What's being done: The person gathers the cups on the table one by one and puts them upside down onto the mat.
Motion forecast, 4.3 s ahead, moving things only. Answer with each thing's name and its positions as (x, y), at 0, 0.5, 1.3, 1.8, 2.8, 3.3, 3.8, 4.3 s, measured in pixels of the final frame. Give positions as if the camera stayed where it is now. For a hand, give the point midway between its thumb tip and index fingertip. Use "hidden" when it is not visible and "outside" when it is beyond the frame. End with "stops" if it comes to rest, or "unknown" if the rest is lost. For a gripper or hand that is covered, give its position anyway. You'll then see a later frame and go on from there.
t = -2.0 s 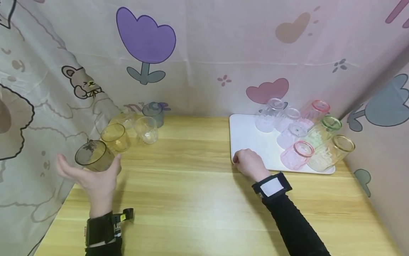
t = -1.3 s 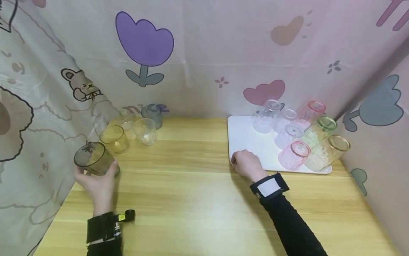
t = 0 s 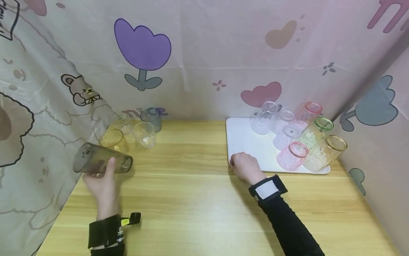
tall smoky gray glass: (102, 160) (129, 149) (175, 146) (191, 151) (211, 140) (235, 126) (252, 128) (262, 132)
left hand: (103, 162) (128, 148) (170, 144) (187, 147) (209, 148) (231, 158) (240, 170) (239, 169)
right hand: (237, 168) (236, 168) (223, 163) (211, 157) (226, 144) (245, 120) (259, 116) (270, 119)

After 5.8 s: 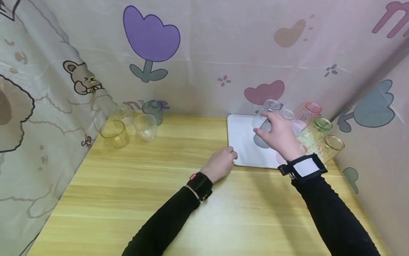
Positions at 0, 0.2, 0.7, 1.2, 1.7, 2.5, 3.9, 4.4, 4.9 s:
clear glass: (146, 127) (146, 127) (146, 127) (146, 127) (146, 126) (146, 126) (169, 131) (193, 136) (208, 144)
left hand: (238, 161) (233, 159) (212, 147) (169, 130) (142, 125) (148, 127) (171, 129) (186, 131) (207, 138)
right hand: (263, 121) (254, 130) (236, 154) (235, 161) (235, 161) (235, 162) (233, 158) (219, 146) (211, 148)

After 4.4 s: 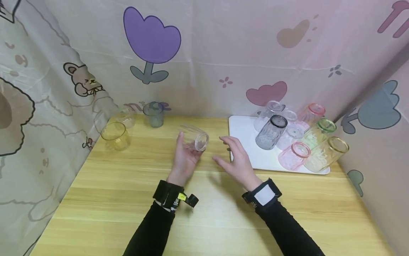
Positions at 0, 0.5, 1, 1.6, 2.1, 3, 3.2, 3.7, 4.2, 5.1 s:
clear glass: (194, 138) (209, 146) (214, 148) (234, 138) (262, 135) (273, 151) (272, 152) stops
left hand: (187, 133) (208, 140) (213, 146) (226, 148) (240, 163) (241, 167) (241, 167) (241, 167) (240, 166) (200, 145)
right hand: (220, 149) (212, 150) (217, 152) (239, 141) (265, 135) (279, 147) (278, 148) (278, 148) (280, 145) (239, 158)

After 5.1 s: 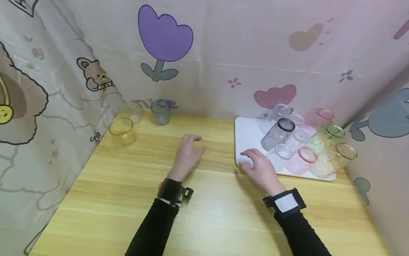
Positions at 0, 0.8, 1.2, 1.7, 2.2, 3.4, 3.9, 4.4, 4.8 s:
short yellow glass: (123, 132) (123, 132) (123, 131) (123, 131) (122, 130) (154, 133) (183, 137) (214, 147) (221, 153)
left hand: (206, 144) (136, 134) (116, 133) (122, 134) (123, 132) (156, 133) (179, 134) (211, 144) (221, 150)
right hand: (245, 160) (242, 167) (243, 167) (243, 168) (243, 167) (240, 165) (233, 158) (228, 156) (227, 158)

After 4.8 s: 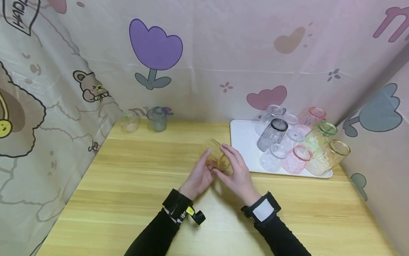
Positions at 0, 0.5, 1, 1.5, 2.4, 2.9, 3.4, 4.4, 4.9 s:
short yellow glass: (216, 155) (221, 153) (238, 130) (241, 116) (240, 121) (241, 122) (241, 123) (244, 122) (244, 122)
left hand: (216, 153) (219, 155) (239, 162) (246, 173) (245, 170) (245, 170) (245, 170) (241, 166) (227, 151)
right hand: (221, 160) (226, 156) (244, 129) (248, 111) (247, 117) (249, 119) (249, 120) (246, 117) (242, 142)

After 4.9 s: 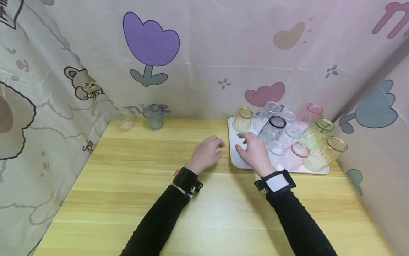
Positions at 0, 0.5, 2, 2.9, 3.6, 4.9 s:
short blue-gray glass: (153, 117) (153, 117) (153, 115) (159, 121) (182, 130) (216, 149)
left hand: (226, 150) (184, 123) (152, 116) (158, 120) (179, 128) (212, 144)
right hand: (241, 141) (240, 164) (239, 167) (239, 167) (233, 155) (219, 152)

